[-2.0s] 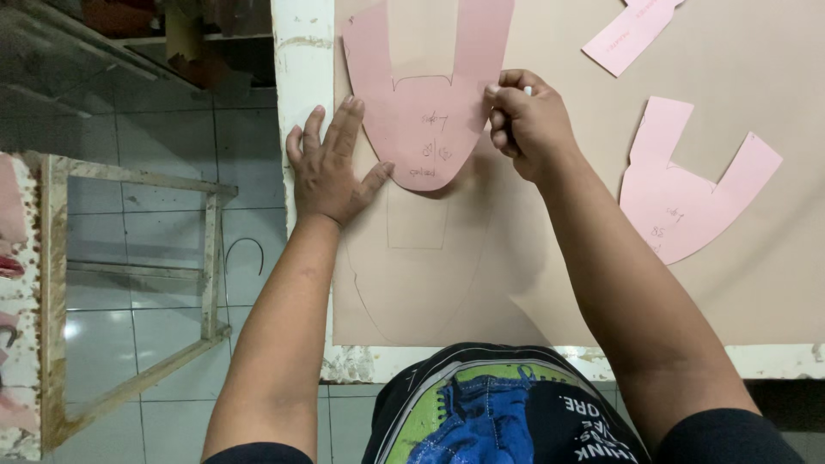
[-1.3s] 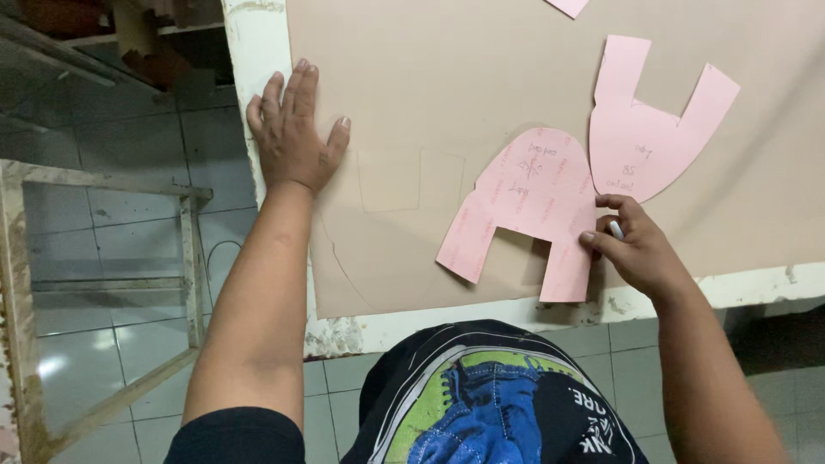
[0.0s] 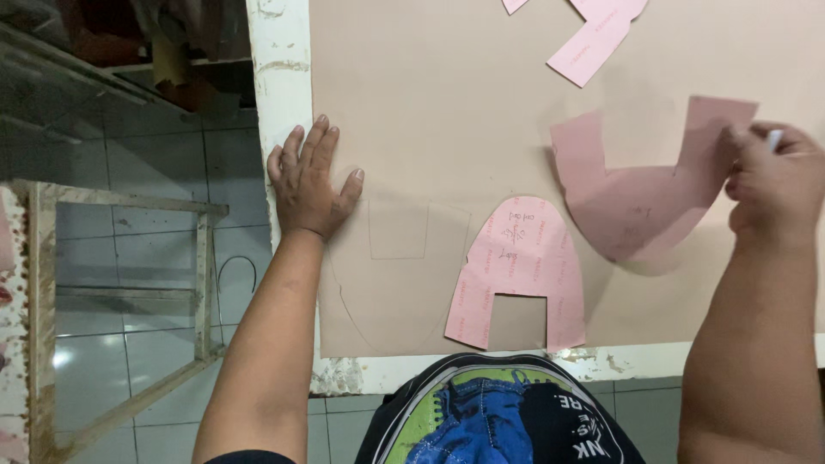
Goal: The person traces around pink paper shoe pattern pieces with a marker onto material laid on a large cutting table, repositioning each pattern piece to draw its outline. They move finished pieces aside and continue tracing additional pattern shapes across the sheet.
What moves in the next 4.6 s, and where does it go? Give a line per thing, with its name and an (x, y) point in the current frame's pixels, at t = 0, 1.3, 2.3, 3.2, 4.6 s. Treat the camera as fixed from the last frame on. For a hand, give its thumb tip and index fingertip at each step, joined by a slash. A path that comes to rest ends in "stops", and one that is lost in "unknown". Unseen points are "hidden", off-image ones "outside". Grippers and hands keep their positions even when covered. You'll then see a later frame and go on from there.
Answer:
pink U-shaped shoe pattern: (520, 264) (520, 264) (512, 275) (517, 306) (529, 302)
pink U-shaped shoe pattern: (641, 193) (503, 122) (504, 130) stops
white marker pen: (773, 139) (585, 163) hidden (570, 259) hidden
left hand: (357, 176)/(332, 131) (355, 180)/(334, 139) (357, 183)/(335, 140) (454, 371)/(457, 333) (466, 360)/(455, 327)
right hand: (736, 133)/(745, 135) (559, 173)/(568, 151) (538, 253)/(568, 228) (539, 278)/(556, 239) (586, 355)/(587, 301)

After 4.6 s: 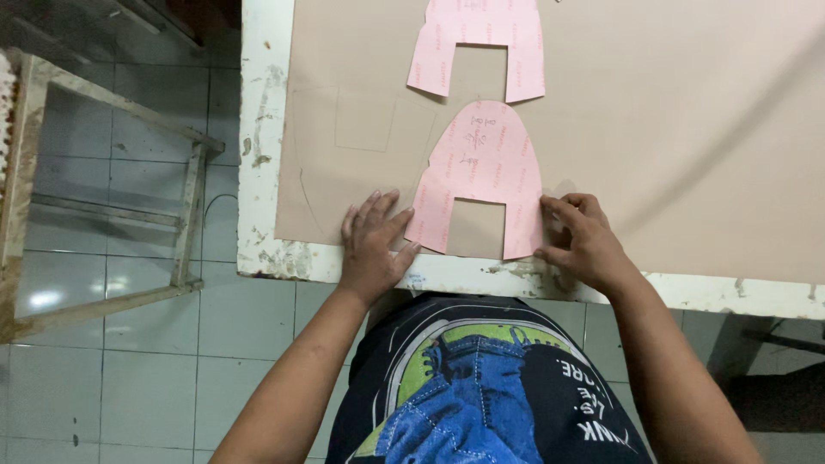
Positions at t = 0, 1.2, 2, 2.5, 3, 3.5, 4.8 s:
left hand: (417, 249)/(409, 213) (410, 239)/(412, 209) (413, 238)/(416, 209) (412, 239)/(415, 213) (412, 238)/(415, 212) (413, 241)/(418, 217) (435, 202)/(447, 165)
right hand: (539, 255)/(545, 199) (534, 239)/(540, 190) (538, 245)/(545, 195) (536, 244)/(547, 191) (533, 237)/(544, 191) (535, 236)/(544, 190) (540, 188)/(546, 159)

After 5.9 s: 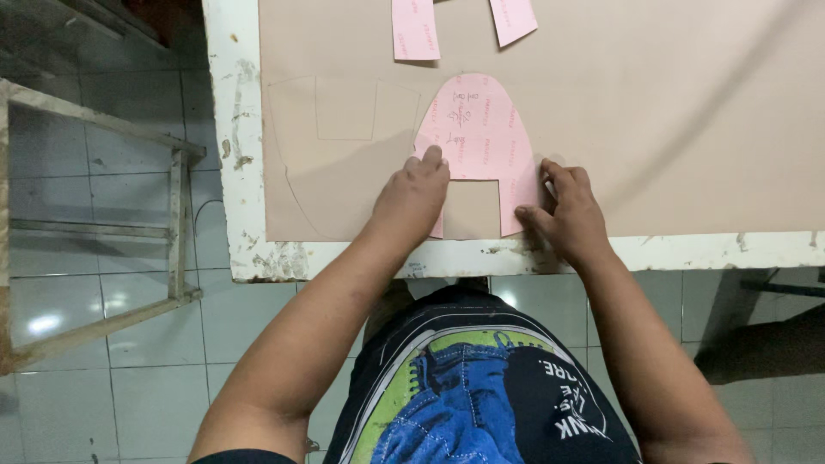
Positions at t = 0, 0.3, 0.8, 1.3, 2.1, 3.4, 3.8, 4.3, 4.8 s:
white marker pen: hidden (545, 160) (401, 200) (400, 191) (441, 83) (566, 242) (526, 255) (523, 232) (516, 187)
left hand: (429, 188)/(436, 171) (447, 209)/(437, 170) (467, 217)/(462, 187) (476, 210)/(473, 173) (473, 174)/(470, 135) (508, 221)/(499, 157) (510, 220)/(498, 156) (500, 205)/(504, 155) (445, 183)/(458, 150)
right hand: (522, 212)/(548, 165) (519, 161)/(515, 153) (393, 216)/(398, 209) (401, 202)/(405, 195) (433, 79)/(437, 77) (556, 244)/(561, 237) (518, 258)/(522, 248) (514, 234)/(519, 226) (504, 189)/(510, 182)

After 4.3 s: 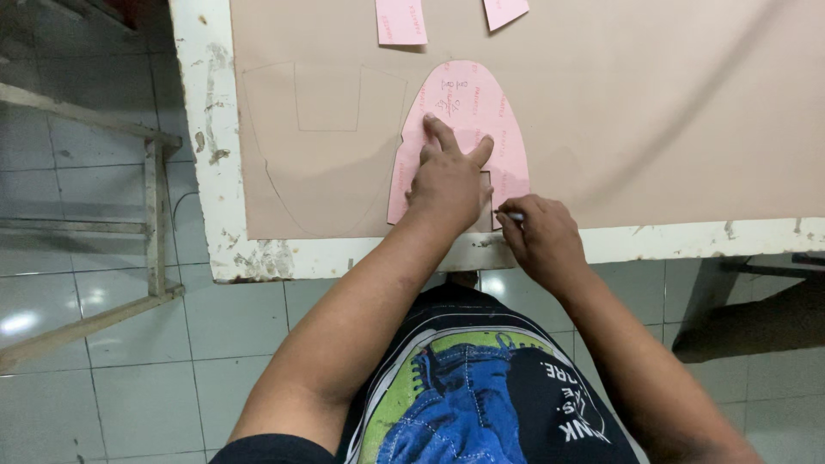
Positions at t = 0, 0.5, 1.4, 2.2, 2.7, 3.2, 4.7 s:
pink U-shaped shoe pattern: (463, 134) (463, 134) (463, 134) (463, 134) (481, 132) (648, 149) (612, 151)
white marker pen: (511, 215) (502, 169) (458, 230) (426, 222) (557, 189) (721, 164) (671, 165)
left hand: (486, 188)/(489, 136) (430, 166)/(443, 130) (417, 179)/(442, 130) (431, 190)/(449, 127) (440, 178)/(428, 147) (543, 182)/(560, 143) (558, 191)/(539, 134)
right hand: (501, 218)/(506, 209) (490, 172)/(497, 164) (460, 238)/(460, 229) (434, 230)/(434, 217) (553, 193)/(551, 173) (687, 165)/(679, 161) (646, 169)/(662, 165)

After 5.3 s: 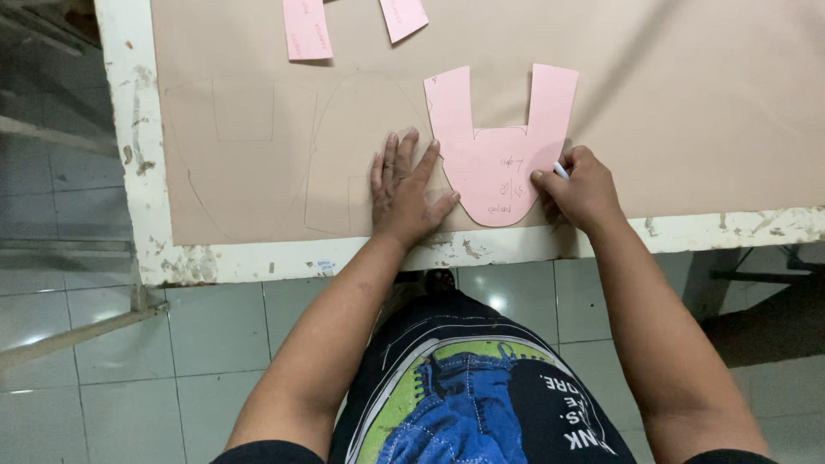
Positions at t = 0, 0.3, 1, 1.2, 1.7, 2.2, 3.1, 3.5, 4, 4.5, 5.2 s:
white marker pen: (561, 170) (558, 170) (555, 158) (500, 130) (447, 156) (428, 77) (483, 42) (493, 113) (543, 106) (554, 41) (600, 58)
left hand: (456, 198)/(435, 143) (454, 199)/(433, 141) (470, 201)/(471, 187) (480, 208)/(474, 171) (483, 194)/(472, 185) (479, 170)/(469, 142) (461, 174)/(462, 119) (465, 201)/(461, 128) (486, 166)/(498, 133) (489, 169)/(514, 132) (482, 179)/(514, 133)
right hand: (536, 174)/(556, 173) (534, 173)/(554, 174) (531, 170)/(553, 159) (484, 136)/(489, 133) (438, 161)/(445, 157) (415, 77)/(426, 77) (463, 38)/(472, 34) (482, 111)/(486, 105) (533, 107)/(543, 108) (538, 37)/(547, 34) (588, 57)/(595, 55)

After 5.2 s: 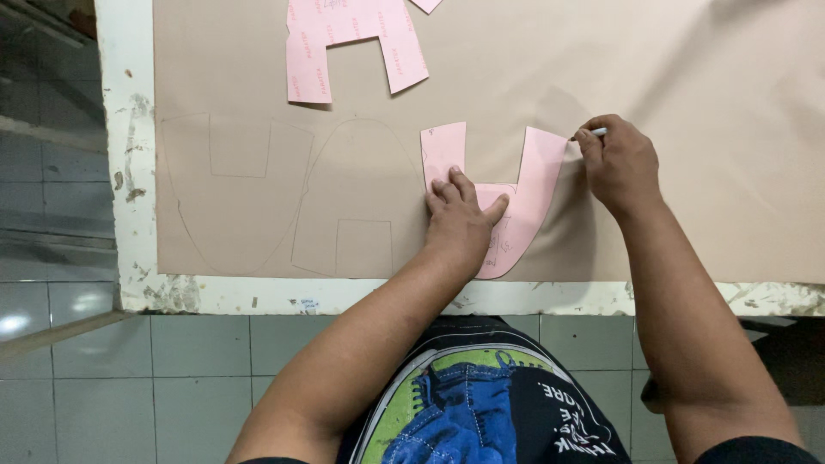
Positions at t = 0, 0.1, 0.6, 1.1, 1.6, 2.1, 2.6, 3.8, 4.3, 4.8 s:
pink U-shaped shoe pattern: (505, 215) (505, 215) (505, 215) (505, 215) (505, 215) (501, 212) (743, 213) (564, 208) stops
white marker pen: (592, 133) (592, 136) (529, 277) (459, 257) (524, 193) (587, 179) hidden outside hidden hidden
large beige material sheet: (496, 110) (496, 110) (496, 110) (496, 110) (496, 110) (496, 110) (496, 110) (705, 75) (703, 94) (736, 102)
left hand: (470, 235)/(505, 193) (469, 237)/(504, 193) (462, 240)/(475, 187) (440, 205)/(456, 196) (437, 202)/(450, 198) (444, 215)/(438, 169) (452, 213)/(443, 168) (548, 210)/(527, 174) (583, 204)/(573, 169) (596, 215)/(580, 177)
right hand: (580, 131)/(588, 129) (581, 131)/(588, 129) (520, 282)/(526, 273) (450, 263)/(453, 253) (514, 194)/(511, 190) (561, 179)/(560, 182) (821, 192)/(818, 191) outside outside outside

